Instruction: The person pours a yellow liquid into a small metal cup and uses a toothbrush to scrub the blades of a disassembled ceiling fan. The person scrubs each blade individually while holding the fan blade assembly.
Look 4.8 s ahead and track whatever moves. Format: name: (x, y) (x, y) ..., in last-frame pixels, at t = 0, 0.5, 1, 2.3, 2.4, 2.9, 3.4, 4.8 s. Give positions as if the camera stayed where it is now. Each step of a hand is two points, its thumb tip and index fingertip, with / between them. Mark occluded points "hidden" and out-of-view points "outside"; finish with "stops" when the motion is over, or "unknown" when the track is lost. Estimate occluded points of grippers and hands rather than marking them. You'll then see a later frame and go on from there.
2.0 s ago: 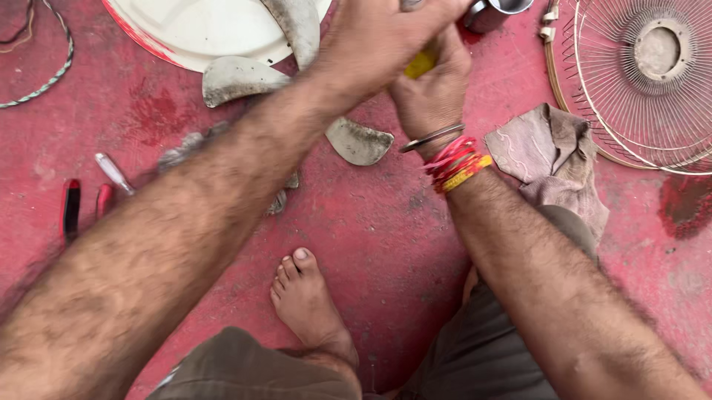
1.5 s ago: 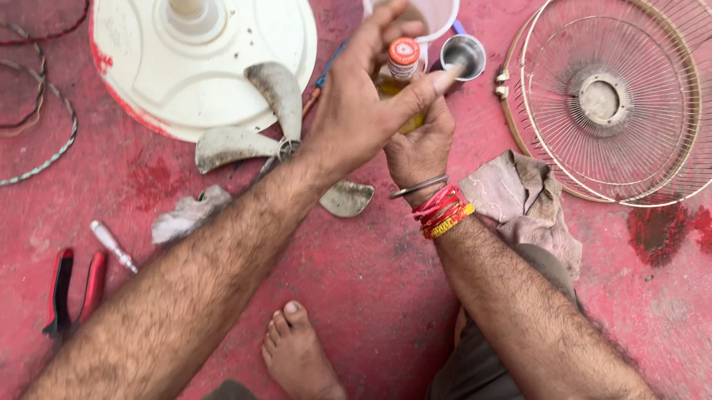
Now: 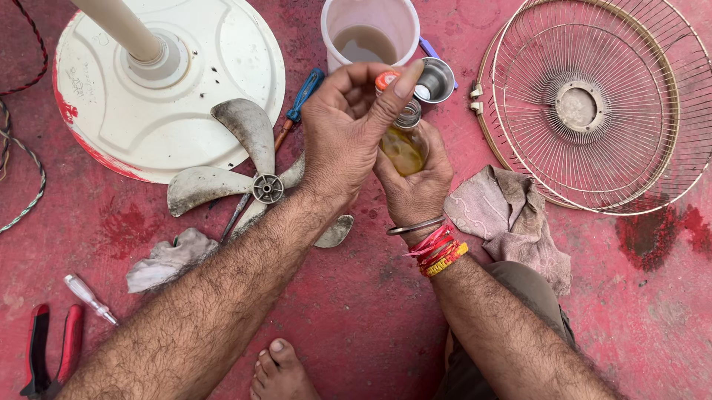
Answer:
small clear bottle of yellow liquid: (404, 140) (485, 110) (470, 101) (457, 96) (456, 95) (458, 89) (471, 98) (380, 158)
orange bottle cap: (388, 81) (387, 115) (381, 133) hidden hidden hidden (408, 85) (353, 124)
left hand: (407, 85)/(395, 78) (402, 117)/(393, 117) (391, 131)/(393, 129) (407, 156)/(398, 119) (406, 155)/(398, 120) (411, 156)/(399, 123) (422, 85)/(417, 84) (369, 138)/(364, 102)
right hand: (373, 148)/(403, 115) (471, 119)/(497, 95) (470, 121)/(487, 87) (463, 117)/(474, 82) (464, 117)/(473, 78) (465, 108)/(474, 75) (441, 101)/(465, 83) (355, 162)/(374, 134)

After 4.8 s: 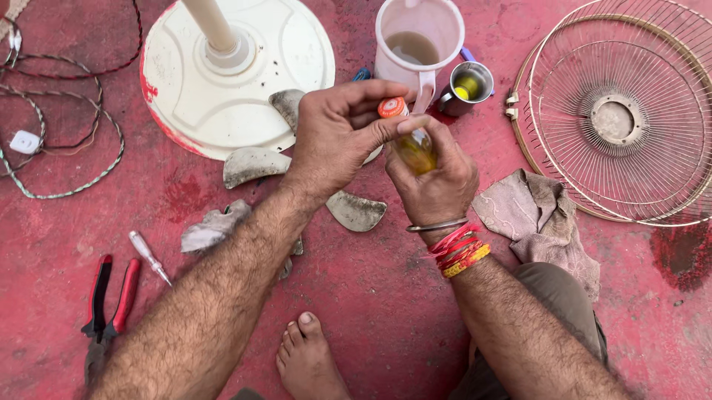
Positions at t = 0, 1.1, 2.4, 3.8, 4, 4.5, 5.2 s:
small clear bottle of yellow liquid: (413, 144) (402, 156) (468, 152) (488, 144) stops
orange bottle cap: (392, 108) (386, 108) (480, 132) (515, 134) stops
purple toothbrush: (467, 54) (467, 54) (467, 54) (467, 54) (467, 54) (467, 54) outside
left hand: (405, 122)/(405, 89) (441, 92)/(406, 24) (457, 180)/(459, 109) (430, 200)/(424, 187) (406, 190)/(394, 191) (426, 152)/(430, 145) (418, 156)/(421, 153)
right hand: (389, 147)/(410, 121) (377, 173)/(394, 137) (455, 151)/(462, 135) (483, 178)/(497, 170) (523, 78)/(515, 95) (468, 33)/(473, 32) (479, 18)/(485, 16)

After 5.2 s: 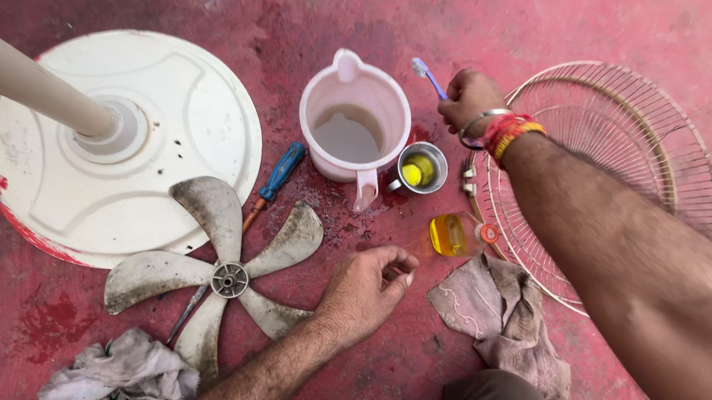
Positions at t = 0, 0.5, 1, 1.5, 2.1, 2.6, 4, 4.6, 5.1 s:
purple toothbrush: (436, 86) (532, 201) outside (645, 340) (543, 251) (540, 253) (591, 276) outside outside
grey rag with green stripe: (125, 371) (125, 371) (125, 371) (125, 371) (125, 371) (125, 371) hidden outside outside
left hand: (408, 278)/(410, 270) (422, 273)/(424, 259) (452, 243)/(454, 210) (422, 238)/(432, 202) (421, 234)/(437, 198) (424, 234)/(438, 197) (418, 255)/(423, 242) (253, 391)/(233, 362) (261, 346)/(245, 321)
right hand: (446, 105)/(452, 103) (506, 156)/(515, 141) (470, 227)/(486, 216) (505, 197)/(501, 181) (476, 179)/(473, 169) (482, 182)/(476, 174) (561, 154)/(550, 146) (502, 308)/(491, 296) (335, 339)/(332, 318)

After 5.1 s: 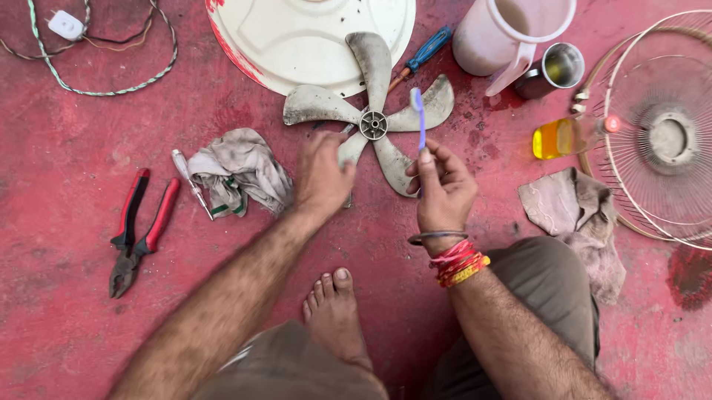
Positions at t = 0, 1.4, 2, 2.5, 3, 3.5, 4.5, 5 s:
purple toothbrush: (422, 131) (382, 169) (373, 175) (378, 199) (350, 170) (344, 169) (343, 194) (365, 205)
dirty five-blade fan propeller: (373, 124) (356, 169) (350, 163) (357, 166) (343, 172) stops
left hand: (349, 160)/(342, 136) (349, 217)/(331, 200) (346, 188)/(328, 179) (336, 159)/(354, 167) (329, 167)/(345, 169) (310, 174)/(339, 172) stops
right hand: (426, 157)/(425, 145) (390, 187)/(387, 177) (381, 184)/(375, 179) (384, 198)/(377, 192) (375, 182)/(369, 169) (367, 183)/(362, 172) (369, 217)/(362, 205) (379, 219)/(371, 208)

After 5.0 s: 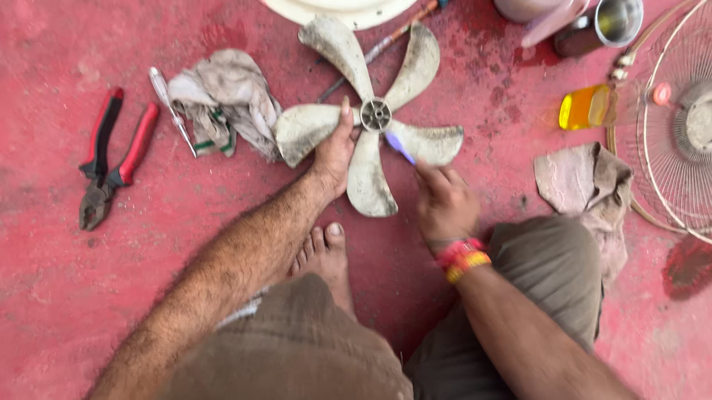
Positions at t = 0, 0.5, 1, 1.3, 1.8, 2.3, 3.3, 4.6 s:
purple toothbrush: (404, 152) (386, 129) (388, 118) (384, 125) (403, 142) (410, 137) (407, 148) (423, 124)
dirty five-blade fan propeller: (375, 114) (377, 118) (382, 119) (378, 119) (378, 126) (390, 105) (383, 104) (386, 110)
left hand: (345, 107)/(374, 114) (346, 106)/(370, 110) (354, 111)/(368, 112) (359, 111)/(376, 115) (361, 112)/(375, 119) (371, 108)/(384, 113) (364, 105)/(377, 109) (369, 110)/(380, 116)
right hand: (417, 170)/(410, 157) (400, 157)/(397, 138) (403, 148)/(404, 131) (394, 154)/(395, 140) (416, 160)/(414, 144) (413, 169)/(416, 152) (408, 178)/(412, 159) (444, 141)/(438, 134)

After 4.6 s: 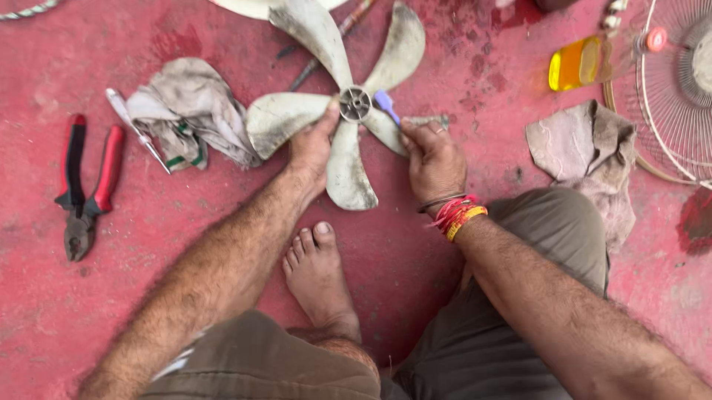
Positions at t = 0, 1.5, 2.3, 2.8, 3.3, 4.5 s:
purple toothbrush: (393, 113) (394, 91) (407, 59) (391, 82) (397, 53) (398, 69)
right hand: (417, 128)/(410, 122) (407, 116)/(404, 97) (428, 93)/(413, 77) (424, 96)/(405, 80) (416, 90)/(406, 77) (422, 86)/(414, 72)

